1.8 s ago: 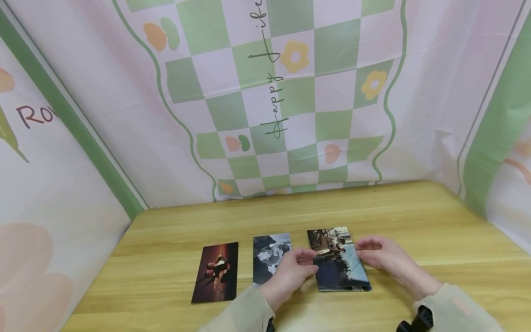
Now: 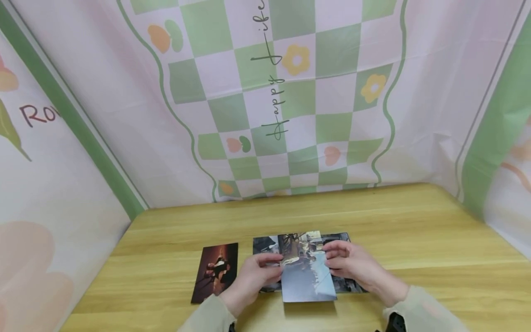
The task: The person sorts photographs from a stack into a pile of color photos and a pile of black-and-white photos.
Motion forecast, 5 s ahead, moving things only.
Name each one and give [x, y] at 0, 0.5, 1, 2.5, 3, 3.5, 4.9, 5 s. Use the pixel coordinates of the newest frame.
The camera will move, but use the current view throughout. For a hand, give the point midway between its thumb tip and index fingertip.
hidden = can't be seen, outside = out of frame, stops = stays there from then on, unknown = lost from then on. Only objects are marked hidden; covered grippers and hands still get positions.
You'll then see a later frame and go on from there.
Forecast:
color photo with blue sky and brown buildings: [305, 266] [281, 264] [255, 263] [216, 271] stops
left hand: [295, 264] [274, 262] [248, 262] [211, 273] [212, 274] [210, 271] [249, 251] [253, 249]
right hand: [333, 258] [311, 254] [285, 251] [246, 267] [246, 268] [243, 263] [279, 246] [285, 247]

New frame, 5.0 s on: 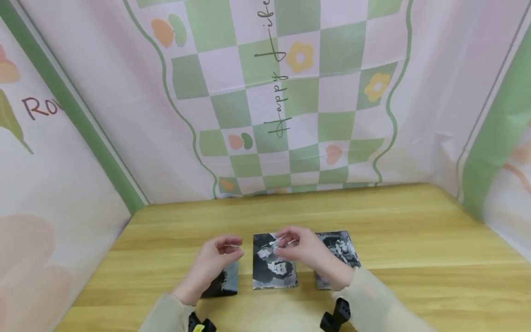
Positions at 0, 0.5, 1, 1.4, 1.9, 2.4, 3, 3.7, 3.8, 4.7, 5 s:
gray-toned black-and-white photo of people: [339, 253] [339, 253] [339, 253] [339, 253] [339, 253] [339, 253] [342, 257] [337, 258] [338, 257] [317, 249] [327, 252]
left hand: [254, 246] [282, 243] [311, 250] [322, 255] [326, 259] [329, 262] [331, 262] [329, 258] [327, 257] [304, 246] [311, 249]
right hand: [286, 245] [323, 243] [342, 243] [352, 244] [360, 248] [362, 250] [363, 249] [360, 250] [360, 249] [338, 241] [345, 244]

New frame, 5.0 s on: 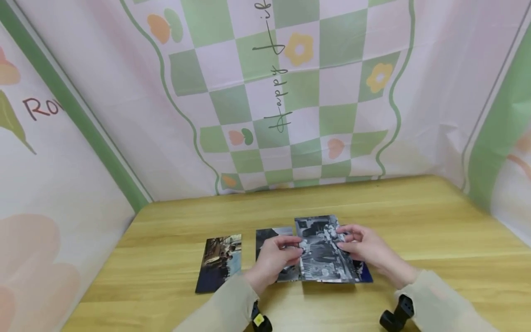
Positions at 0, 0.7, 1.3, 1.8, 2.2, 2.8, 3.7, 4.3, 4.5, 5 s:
gray-toned black-and-white photo of people: [324, 249] [342, 253] [345, 252] [338, 248] [334, 249] [313, 245] [280, 250] [275, 254] stops
left hand: [313, 244] [330, 252] [332, 253] [330, 248] [328, 247] [308, 242] [276, 248] [270, 253] stops
right hand: [347, 239] [366, 243] [370, 241] [364, 239] [360, 241] [341, 235] [309, 241] [301, 246] stops

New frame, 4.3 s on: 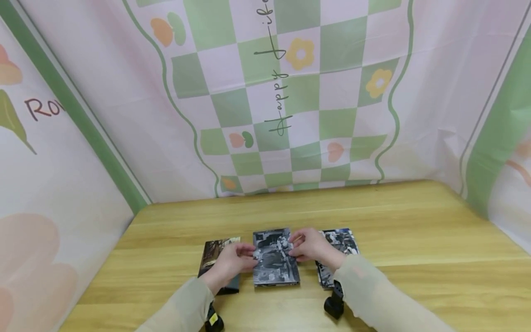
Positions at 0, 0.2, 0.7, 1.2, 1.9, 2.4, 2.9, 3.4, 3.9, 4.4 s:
left hand: [268, 256] [268, 257] [270, 258] [270, 257] [270, 255] [274, 250] [290, 249] [312, 250] [319, 251] [326, 255]
right hand: [300, 250] [299, 250] [300, 251] [299, 251] [299, 244] [307, 236] [326, 236] [344, 237] [361, 241] [367, 246]

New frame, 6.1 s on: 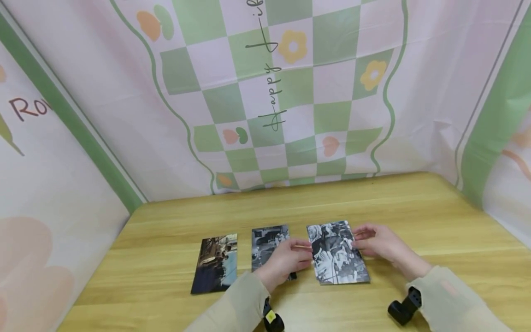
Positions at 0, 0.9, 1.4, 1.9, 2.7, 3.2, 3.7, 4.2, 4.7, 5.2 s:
high-contrast black-and-white photo: [336, 252] [330, 253] [321, 253] [308, 253] [286, 252] [275, 249] [274, 253] [276, 256] stops
left hand: [324, 250] [322, 249] [314, 249] [299, 250] [276, 248] [265, 246] [265, 253] stops
right hand: [363, 241] [354, 242] [343, 243] [330, 240] [310, 237] [299, 236] [296, 243] [297, 249] stops

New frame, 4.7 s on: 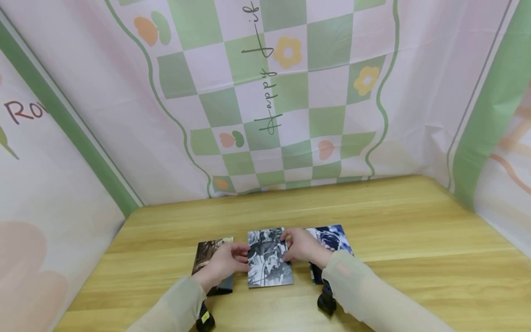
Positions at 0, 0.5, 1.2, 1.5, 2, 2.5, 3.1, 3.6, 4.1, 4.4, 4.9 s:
left hand: [263, 258] [263, 259] [264, 256] [263, 252] [267, 246] [283, 246] [307, 247] [318, 248] [322, 253] stops
right hand: [293, 253] [292, 252] [293, 251] [293, 243] [304, 234] [322, 236] [343, 231] [356, 236] [359, 241] stops

